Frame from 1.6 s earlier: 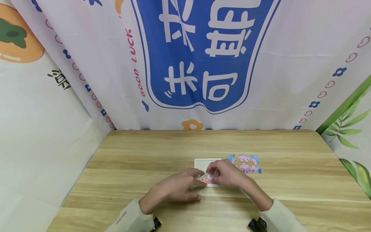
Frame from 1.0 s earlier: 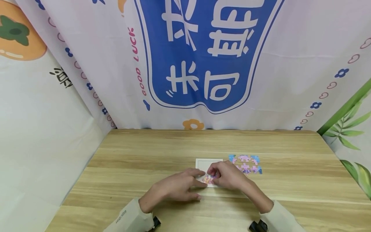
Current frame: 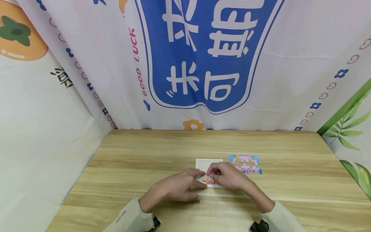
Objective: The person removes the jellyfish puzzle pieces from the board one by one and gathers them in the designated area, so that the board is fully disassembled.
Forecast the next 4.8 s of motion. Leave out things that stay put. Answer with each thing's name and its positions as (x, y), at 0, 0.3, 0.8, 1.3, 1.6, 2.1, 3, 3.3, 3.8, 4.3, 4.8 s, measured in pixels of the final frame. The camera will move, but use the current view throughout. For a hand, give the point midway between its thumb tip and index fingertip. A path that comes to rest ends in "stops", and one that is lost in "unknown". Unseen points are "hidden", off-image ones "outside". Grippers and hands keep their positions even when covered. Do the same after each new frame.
orange and pink puzzle piece: (209, 180) (210, 180) (214, 181) (226, 182) (233, 181) (245, 183) (250, 183) (249, 182) (249, 182) (249, 182) hidden
right hand: (205, 176) (205, 176) (210, 177) (221, 178) (227, 177) (240, 179) (245, 180) (244, 181) (244, 181) (243, 181) (233, 178)

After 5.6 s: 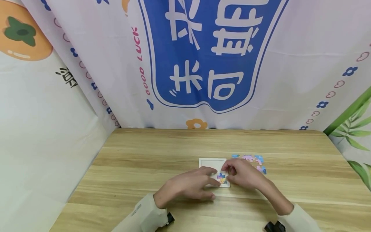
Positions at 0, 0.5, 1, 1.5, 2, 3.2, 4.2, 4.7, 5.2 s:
blue, pink and yellow corner puzzle piece: (221, 179) (222, 179) (222, 178) (222, 177) (225, 179) (254, 181) (267, 183) stops
right hand: (220, 176) (217, 179) (218, 178) (217, 174) (220, 174) (247, 175) (260, 178) (260, 181) (259, 181)

